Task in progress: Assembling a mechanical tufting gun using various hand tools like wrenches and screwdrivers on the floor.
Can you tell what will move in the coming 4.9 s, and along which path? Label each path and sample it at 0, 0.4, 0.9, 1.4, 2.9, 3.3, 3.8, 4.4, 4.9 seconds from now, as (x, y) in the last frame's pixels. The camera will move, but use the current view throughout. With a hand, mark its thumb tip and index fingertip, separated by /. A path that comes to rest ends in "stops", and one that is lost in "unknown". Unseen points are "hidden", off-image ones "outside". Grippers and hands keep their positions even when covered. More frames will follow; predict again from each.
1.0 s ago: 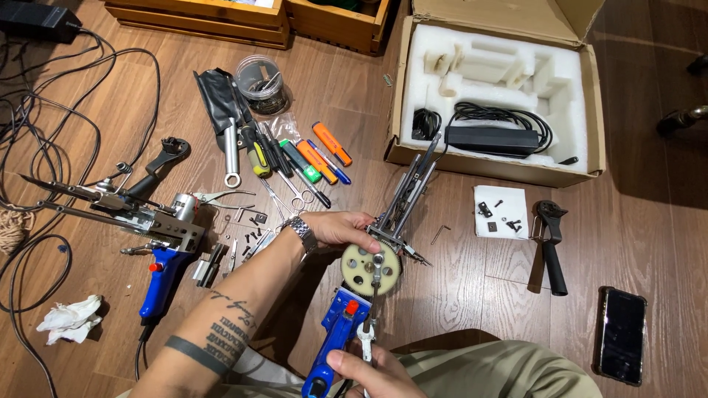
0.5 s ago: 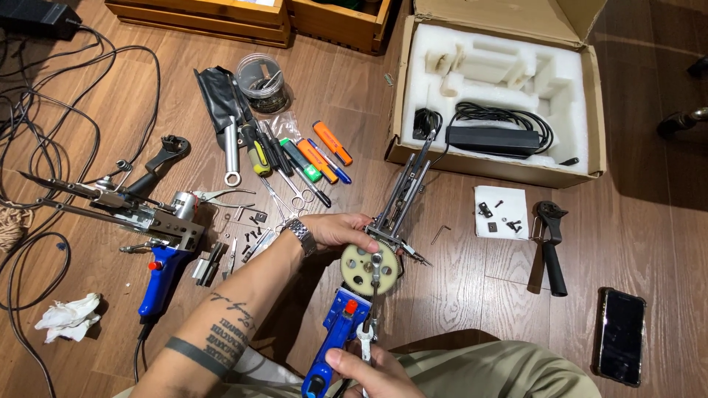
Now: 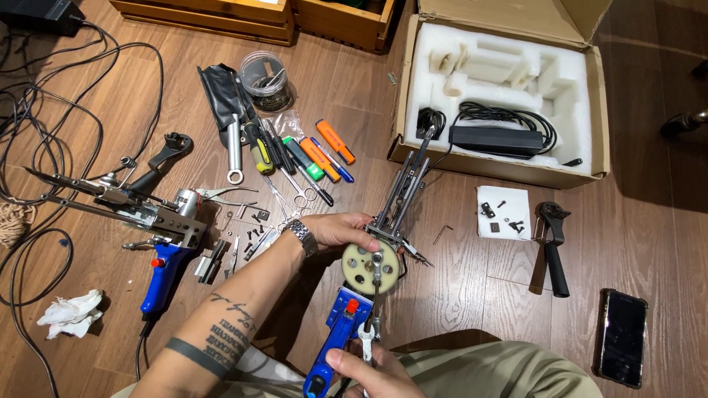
blue tufting gun with cream gear wheel: (370, 269) (369, 269) (362, 263) (359, 257) (360, 232) (357, 231) (356, 229) stops
silver open-end wrench: (366, 355) (366, 355) (367, 350) (368, 347) (369, 317) (366, 322) (383, 306) (422, 231) (458, 237)
metal block with tufting needle: (413, 252) (413, 252) (413, 252) (413, 252) (413, 252) (413, 252) (413, 252) (402, 240) (426, 238)
left hand: (376, 248)/(384, 236) (375, 249)/(378, 227) (367, 242)/(371, 231) (362, 239)/(364, 220) (369, 216)/(371, 200) (363, 216)/(367, 194) (359, 217)/(357, 181) (349, 242)/(354, 203) (341, 252)/(340, 221)
right hand: (330, 347)/(340, 341) (329, 347)/(339, 341) (328, 348)/(340, 338) (328, 344)/(341, 335) (335, 313)/(345, 293) (332, 311)/(343, 298) (352, 294)/(355, 302) (401, 242)/(401, 226) (429, 236)/(435, 224)

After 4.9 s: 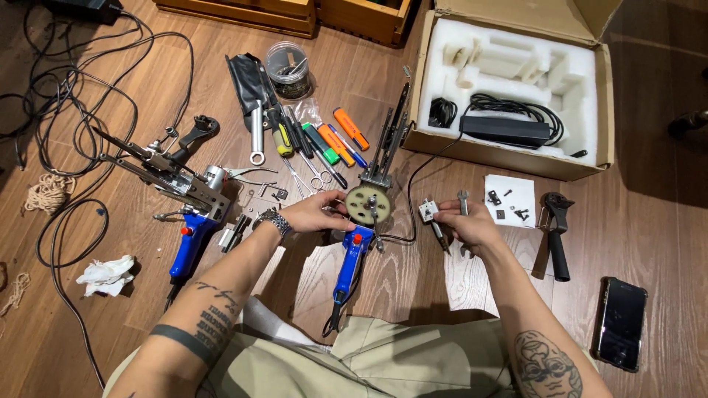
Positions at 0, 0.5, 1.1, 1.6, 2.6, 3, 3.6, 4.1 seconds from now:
silver open-end wrench: (465, 221) (457, 225) (448, 204) (441, 184) (434, 188) stops
thin flat metal strip: (274, 221) (274, 221) (274, 221) (274, 221) (274, 221) (274, 221) (259, 223) (267, 238)
left hand: (354, 229)/(353, 203) (360, 218)/(359, 188) (359, 205)/(360, 174) (363, 202)/(366, 171) (260, 236)/(253, 239) (266, 240)/(258, 229) (250, 243)/(246, 236) (252, 258)/(249, 247)
right hand: (436, 219)/(443, 209) (429, 220)/(439, 212) (433, 209)/(438, 205) (431, 192)/(438, 183) (342, 193)/(348, 209) (286, 212)/(285, 208) (289, 214)/(291, 213) (295, 212)/(298, 212)

